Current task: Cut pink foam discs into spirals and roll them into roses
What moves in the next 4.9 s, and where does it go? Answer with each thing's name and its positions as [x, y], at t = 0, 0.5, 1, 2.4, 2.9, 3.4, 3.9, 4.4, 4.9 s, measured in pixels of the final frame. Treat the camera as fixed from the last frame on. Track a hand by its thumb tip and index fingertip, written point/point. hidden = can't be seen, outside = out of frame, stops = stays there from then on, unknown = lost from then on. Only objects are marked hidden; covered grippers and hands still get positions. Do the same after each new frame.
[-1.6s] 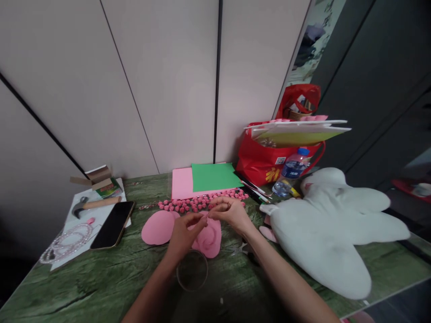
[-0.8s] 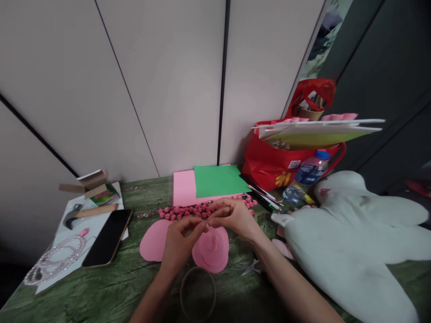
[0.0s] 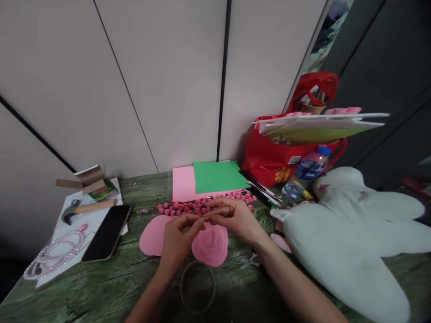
left hand: [204, 220]/[204, 225] [205, 220]/[206, 225] [207, 222]/[207, 226] [212, 232]/[212, 245] [204, 226]/[209, 237] [207, 227]/[211, 237] [206, 226]/[199, 212] [208, 227]/[209, 229] [209, 226]/[213, 234]
right hand: [209, 219]/[206, 206] [210, 221]/[205, 204] [208, 223]/[207, 207] [196, 260]/[199, 234] unknown

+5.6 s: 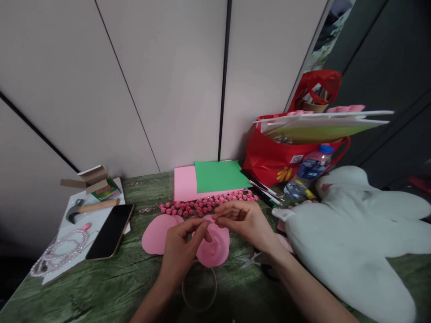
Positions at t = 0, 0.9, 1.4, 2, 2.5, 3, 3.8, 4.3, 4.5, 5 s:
pink foam spiral: [213, 245] [214, 245] [214, 247] [215, 249] [216, 247] [219, 245] [222, 246] stops

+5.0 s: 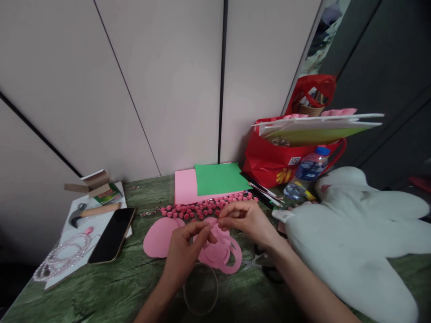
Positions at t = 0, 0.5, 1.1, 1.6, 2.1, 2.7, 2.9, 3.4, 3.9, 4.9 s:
pink foam spiral: [222, 249] [221, 243] [222, 243] [224, 249] [224, 245] [222, 244] [223, 247] [224, 254] [222, 251] [219, 238]
right hand: [219, 223]/[221, 219] [220, 217]/[217, 213] [222, 214]/[219, 210] [221, 216]/[224, 214] [224, 213]/[219, 209] [224, 214]/[219, 210] [223, 214]/[219, 209] [223, 218]/[221, 214] [222, 218]/[224, 214] [224, 216]/[220, 212]

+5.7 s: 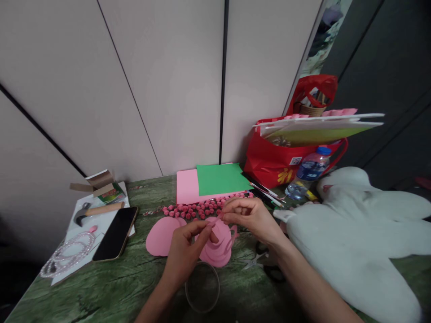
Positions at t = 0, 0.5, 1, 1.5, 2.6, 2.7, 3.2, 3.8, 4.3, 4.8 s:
pink foam spiral: [220, 238] [218, 239] [218, 239] [222, 250] [221, 255] [221, 257] [222, 256] [222, 258] [224, 254] [224, 261]
left hand: [213, 228]/[218, 236] [214, 228]/[218, 235] [211, 228]/[215, 227] [214, 246]/[216, 242] [213, 251]/[215, 245] [215, 252]/[217, 247] [214, 250]/[215, 245] [216, 251]/[217, 246] [216, 252]/[217, 246] [219, 254]/[221, 251]
right hand: [224, 218]/[223, 215] [223, 217]/[222, 212] [224, 216]/[218, 210] [225, 236]/[224, 231] [226, 240]/[225, 233] [225, 243]/[225, 237] [226, 242]/[223, 236] [225, 245]/[221, 239] [225, 246]/[218, 239] [222, 253]/[223, 246]

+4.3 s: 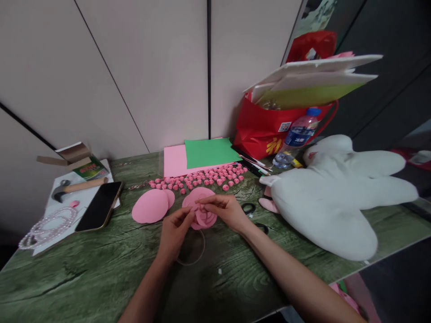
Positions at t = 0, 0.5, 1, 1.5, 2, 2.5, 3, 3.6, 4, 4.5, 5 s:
pink foam spiral: [205, 215] [204, 221] [205, 222] [206, 226] [200, 220] [204, 214] [198, 214] [202, 217] [197, 222] [189, 218] [197, 216]
left hand: [197, 214]/[199, 210] [199, 216]/[203, 213] [199, 216]/[203, 216] [203, 220]/[204, 224] [197, 217]/[197, 214] [189, 211]/[190, 210] [186, 207]/[187, 208] [203, 218]/[191, 199] [207, 222]/[206, 215] [184, 210]/[186, 208] [185, 209]/[183, 204]
right hand: [205, 207]/[199, 203] [202, 214]/[204, 209] [200, 218]/[202, 211] [198, 227]/[201, 219] [197, 227]/[196, 216] [207, 200]/[207, 197] [200, 211]/[203, 221] [201, 210]/[203, 210] [198, 215]/[204, 215] [194, 216]/[196, 220] [200, 210]/[202, 209]

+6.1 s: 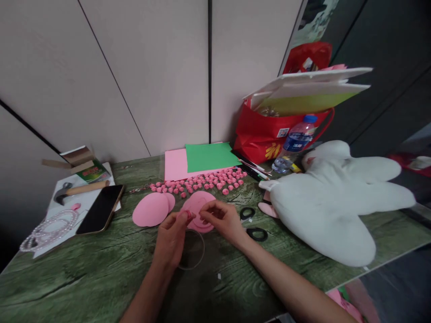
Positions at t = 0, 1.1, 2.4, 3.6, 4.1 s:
pink foam spiral: [199, 220] [201, 222] [193, 211] [200, 218] [201, 218]
left hand: [187, 213]/[188, 216] [196, 219]/[195, 216] [202, 205]/[199, 204] [196, 212]/[195, 209] [197, 212]/[195, 207]

